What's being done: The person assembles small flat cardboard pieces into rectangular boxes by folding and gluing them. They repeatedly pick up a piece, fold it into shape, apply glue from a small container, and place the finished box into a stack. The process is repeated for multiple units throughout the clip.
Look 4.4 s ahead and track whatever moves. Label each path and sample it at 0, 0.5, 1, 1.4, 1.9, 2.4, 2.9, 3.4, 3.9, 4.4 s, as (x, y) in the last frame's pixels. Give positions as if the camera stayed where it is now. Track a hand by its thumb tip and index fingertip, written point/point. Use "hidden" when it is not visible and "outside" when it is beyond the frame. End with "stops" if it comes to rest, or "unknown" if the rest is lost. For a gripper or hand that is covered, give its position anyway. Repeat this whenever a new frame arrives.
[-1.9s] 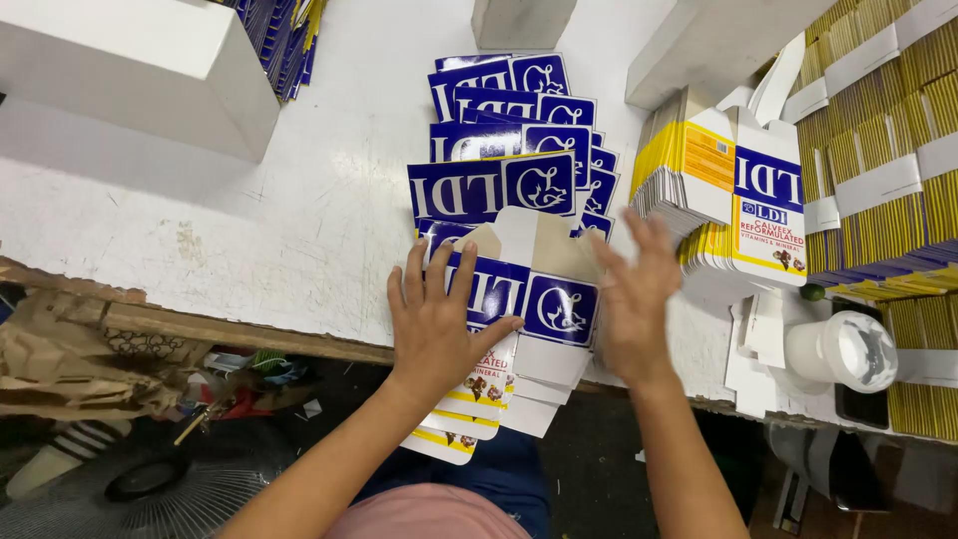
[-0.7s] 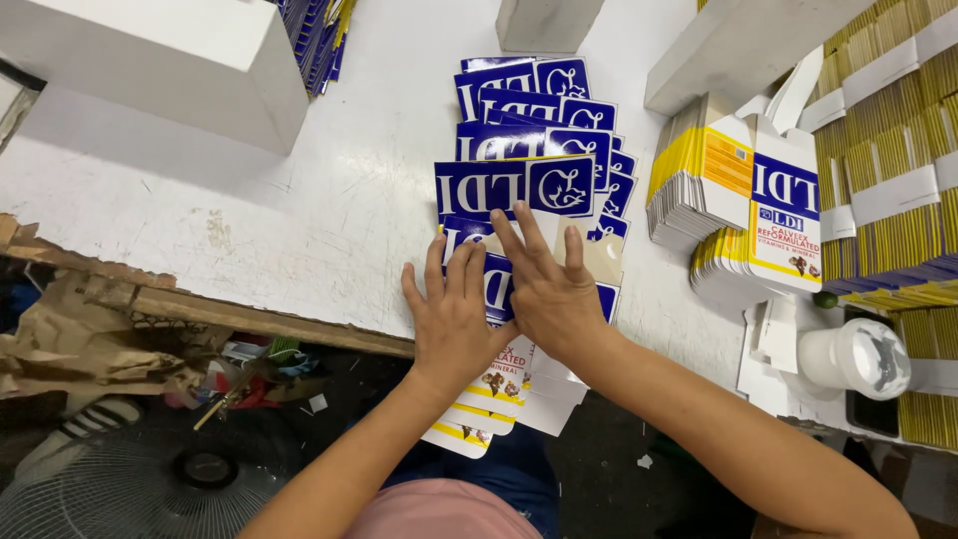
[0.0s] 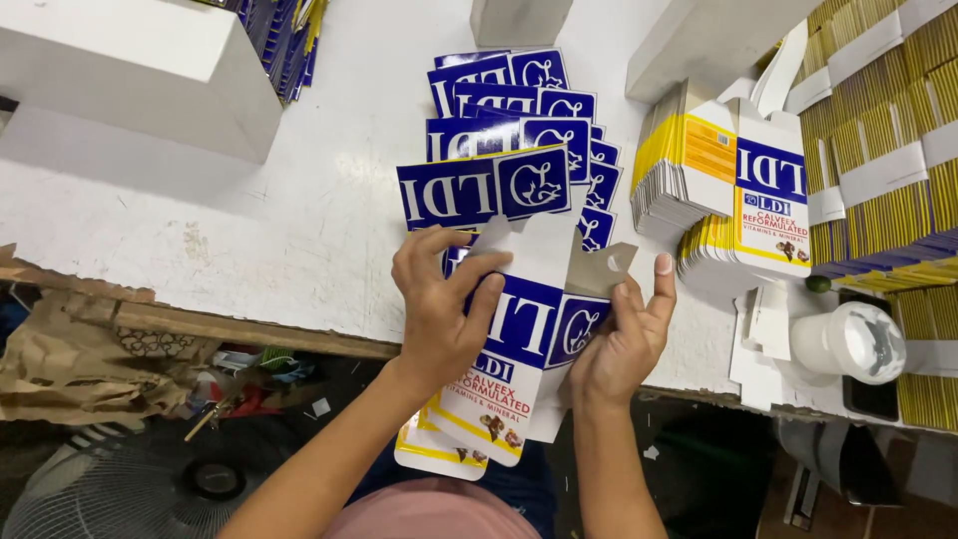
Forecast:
single blue, white and yellow LDI carton: (516, 337) (520, 343) (507, 324) (507, 324) (502, 367) hidden hidden hidden hidden hidden
bundle of folded LDI cartons: (467, 374) (467, 374) (467, 374) (467, 374) (509, 347) (533, 330) (540, 320) (545, 202) (554, 205) (519, 168)
left hand: (498, 280)/(502, 258) (482, 281)/(480, 285) (530, 306)/(508, 232) (535, 307)/(512, 232) (528, 363)/(510, 268) (502, 380)/(496, 318) (524, 337)/(532, 312) (532, 258)/(544, 191) (517, 251)/(541, 129) (523, 254)/(542, 130)
right hand: (621, 288)/(663, 256) (602, 290)/(638, 251) (649, 322)/(707, 307) (687, 412)/(719, 394) (489, 205)/(547, 96) (516, 197)/(591, 115) (521, 188)/(584, 117) (528, 191)/(578, 126) (697, 220)/(671, 200) (589, 136)/(618, 103)

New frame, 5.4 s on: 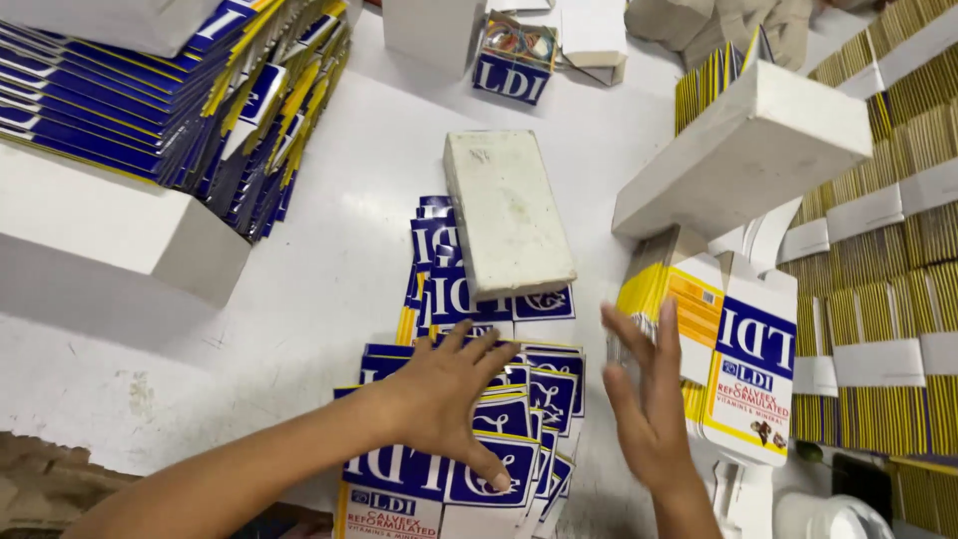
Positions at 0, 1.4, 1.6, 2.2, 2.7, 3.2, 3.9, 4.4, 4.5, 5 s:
bundle of folded LDI cartons: (449, 457) (485, 449) (516, 442) (501, 478) (518, 517) (563, 531) (599, 510) outside outside (644, 463)
left hand: (496, 493)/(510, 346) (483, 488)/(492, 420) (481, 521)/(474, 414) (473, 535)/(403, 389) outside/(431, 430) outside/(474, 468) outside/(490, 476) outside/(550, 477) outside/(548, 477) (361, 434)/(306, 385)
right hand: (608, 369)/(671, 300) (663, 450)/(648, 368) (660, 424)/(637, 376) (640, 436)/(648, 392) (618, 459)/(621, 421) (655, 522)/(661, 486) outside/(651, 501) unknown

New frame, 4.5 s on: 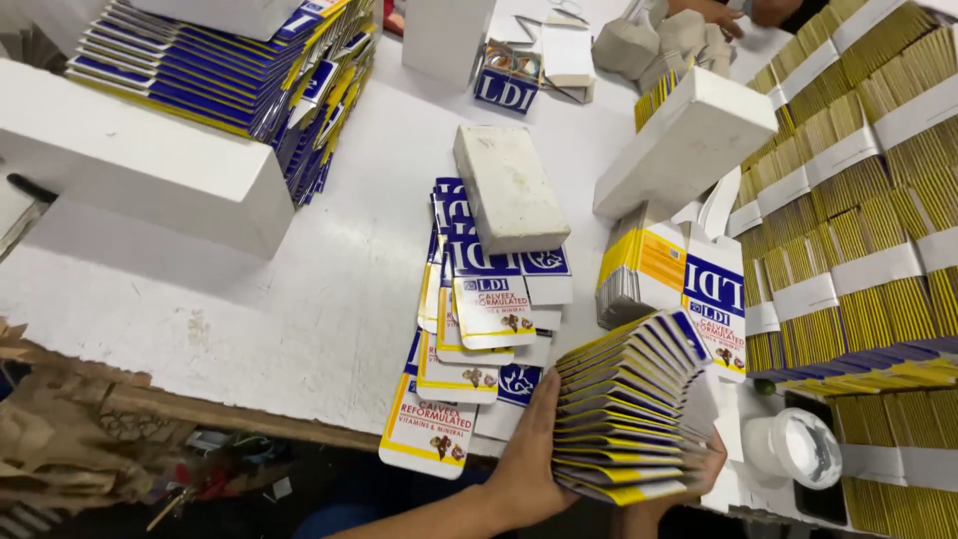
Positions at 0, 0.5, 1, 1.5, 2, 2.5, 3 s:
left hand: (598, 482)/(551, 374) (394, 345)/(354, 295) (385, 359)/(344, 312) (384, 358)/(355, 316) (374, 358)/(365, 327) stops

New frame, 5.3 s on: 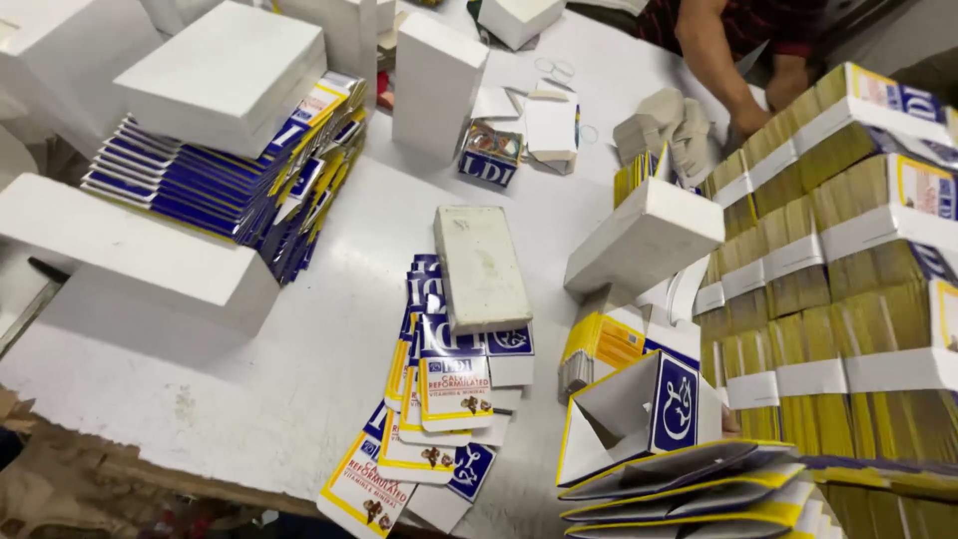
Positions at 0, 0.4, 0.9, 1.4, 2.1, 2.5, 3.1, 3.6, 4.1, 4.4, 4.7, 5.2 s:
bundle of folded LDI cartons: (666, 457) (571, 474) (492, 435) (494, 426) (474, 463) (493, 423) (514, 515) (470, 402) (474, 400) (477, 415) (472, 434) (508, 432)
right hand: (710, 508)/(700, 485) (605, 399)/(601, 381) (578, 406)/(587, 396) (563, 415)/(569, 393) (507, 440)/(563, 390) (545, 495)/(651, 435) (514, 407)/(488, 381) (533, 421)/(543, 388) (540, 440)/(547, 420) (547, 439)/(556, 421) (549, 450)/(550, 428) (554, 404)/(550, 386)

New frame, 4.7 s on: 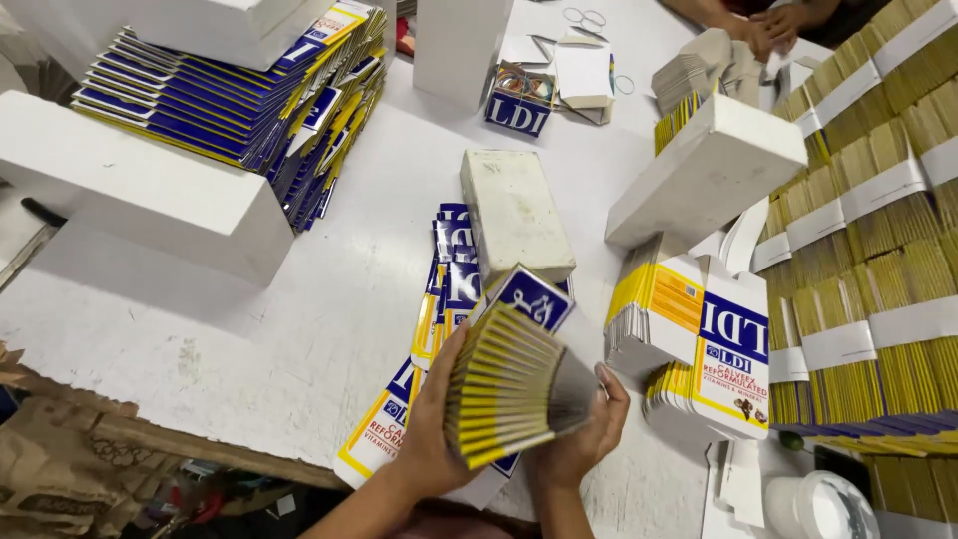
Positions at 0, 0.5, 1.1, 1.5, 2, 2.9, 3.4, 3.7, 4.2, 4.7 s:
bundle of folded LDI cartons: (516, 374) (558, 369) (582, 336) (603, 350) (604, 341) (482, 384) (553, 415) (507, 426) (463, 397) (469, 418)
left hand: (512, 433)/(452, 334) (533, 503)/(456, 351) (331, 417)/(326, 342) (349, 380)/(369, 341) (435, 320)/(451, 295) (482, 401)/(433, 331) (491, 434)/(485, 385) (492, 472)/(491, 400) (491, 391)/(477, 330) (495, 398)/(483, 330)
right hand: (600, 396)/(600, 374) (602, 351)/(595, 335) (588, 354)/(585, 339) (590, 375)/(589, 362) (614, 357)/(614, 342) (566, 364)/(565, 345) (549, 506)/(686, 323) (568, 393)/(608, 330) (521, 336)/(535, 296) (519, 376)/(541, 332)

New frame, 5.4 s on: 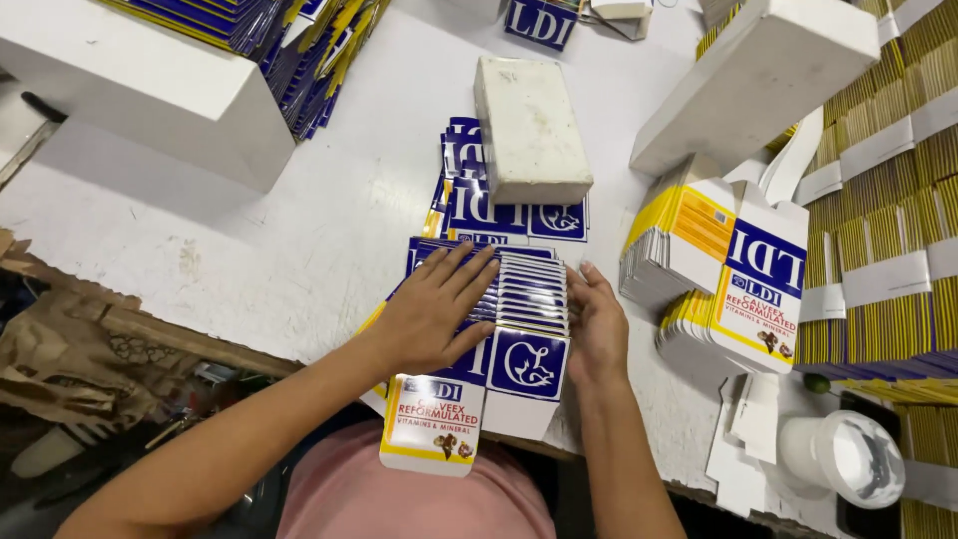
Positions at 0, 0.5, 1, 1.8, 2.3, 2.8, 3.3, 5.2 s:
bundle of folded LDI cartons: (479, 347) (477, 345) (474, 338) (466, 230) (422, 145) (421, 8) outside outside
left hand: (492, 330)/(489, 263) (486, 327)/(393, 239) (435, 297)/(390, 230) (399, 261)/(377, 169) (350, 156)/(328, 75) outside outside unknown
right hand: (579, 291)/(578, 265) (519, 325)/(574, 269) (518, 323)/(578, 270) (489, 261)/(606, 169) (450, 160)/(553, 79) (523, 29)/outside outside (485, 92)/(566, 27)

